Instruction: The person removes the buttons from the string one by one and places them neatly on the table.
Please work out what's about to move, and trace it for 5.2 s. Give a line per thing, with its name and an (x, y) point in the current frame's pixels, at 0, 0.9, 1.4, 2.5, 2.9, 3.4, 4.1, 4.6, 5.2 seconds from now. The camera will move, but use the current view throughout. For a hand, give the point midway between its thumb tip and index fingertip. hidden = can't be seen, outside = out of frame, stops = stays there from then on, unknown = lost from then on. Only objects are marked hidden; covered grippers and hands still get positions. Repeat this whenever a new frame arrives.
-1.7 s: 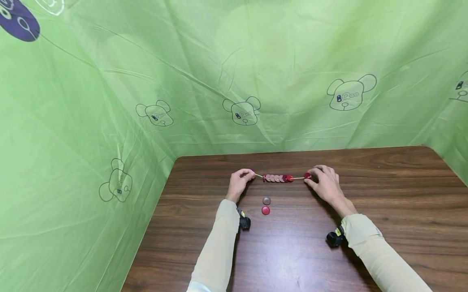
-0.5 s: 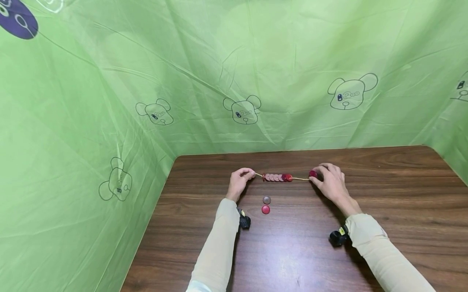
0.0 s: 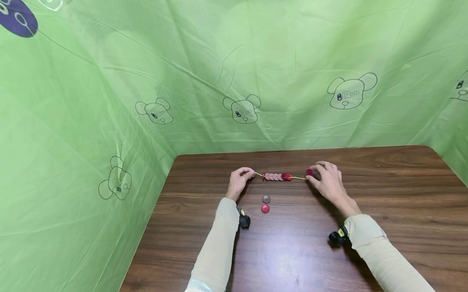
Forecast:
dark magenta button: (309, 172) (295, 178) (288, 183) (277, 196) stops
right hand: (309, 173) (293, 180) (286, 185) (276, 198) (274, 200) (274, 200) (274, 199) (277, 193) (283, 184)

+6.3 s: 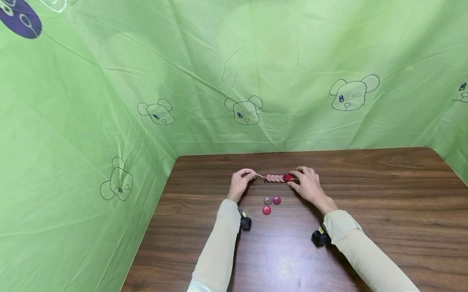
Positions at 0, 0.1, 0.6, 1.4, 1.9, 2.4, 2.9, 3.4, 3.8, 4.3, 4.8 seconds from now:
bright red button: (290, 178) (290, 178) (291, 178) (295, 177) (299, 176) (303, 176) (306, 176) (309, 176) (310, 176) stops
right hand: (289, 178) (289, 178) (289, 179) (294, 179) (298, 178) (302, 178) (305, 179) (308, 178) (310, 178) stops

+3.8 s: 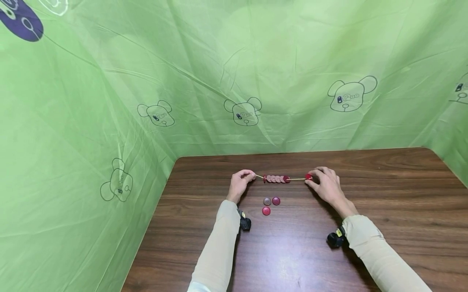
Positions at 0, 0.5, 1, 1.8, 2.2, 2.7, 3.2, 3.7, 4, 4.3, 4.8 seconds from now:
bright red button: (309, 177) (310, 176) (312, 175) (301, 173) (292, 183) (284, 193) (280, 200) (277, 207) stops
right hand: (309, 178) (310, 178) (312, 176) (301, 176) (290, 184) (282, 195) (278, 202) (275, 209) stops

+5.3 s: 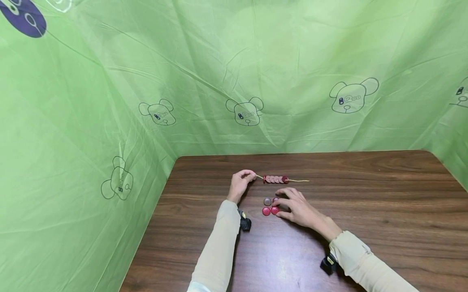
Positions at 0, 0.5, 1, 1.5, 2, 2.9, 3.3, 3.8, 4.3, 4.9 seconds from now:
dark magenta button: (285, 179) (285, 179) (285, 179) (285, 179) (285, 179) (285, 178) (288, 178) (293, 178) (297, 177) (301, 177)
right hand: (274, 212) (276, 207) (282, 192) (286, 183) (285, 180) (286, 180) (287, 180) (293, 179) (297, 179) (301, 179)

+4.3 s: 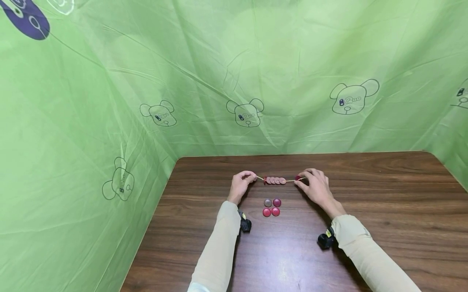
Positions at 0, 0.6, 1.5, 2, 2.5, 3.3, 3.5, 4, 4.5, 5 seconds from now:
dark magenta button: (298, 178) (302, 178) (307, 177) (309, 178) (312, 178) (308, 177) (306, 179) (300, 183) (293, 188) (290, 194)
right hand: (297, 180) (301, 180) (307, 179) (310, 178) (312, 179) (307, 179) (305, 181) (298, 185) (292, 190) (288, 195)

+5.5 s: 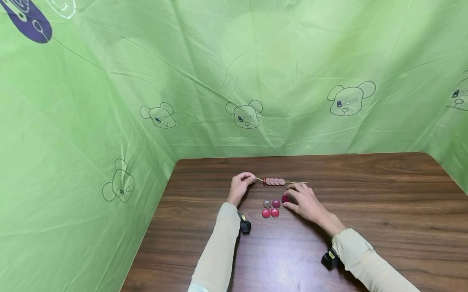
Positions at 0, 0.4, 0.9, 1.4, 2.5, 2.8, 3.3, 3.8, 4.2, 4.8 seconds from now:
right hand: (284, 201) (282, 204) (283, 204) (283, 204) (284, 185) (283, 182) (281, 182) (282, 183) (284, 183) (288, 182)

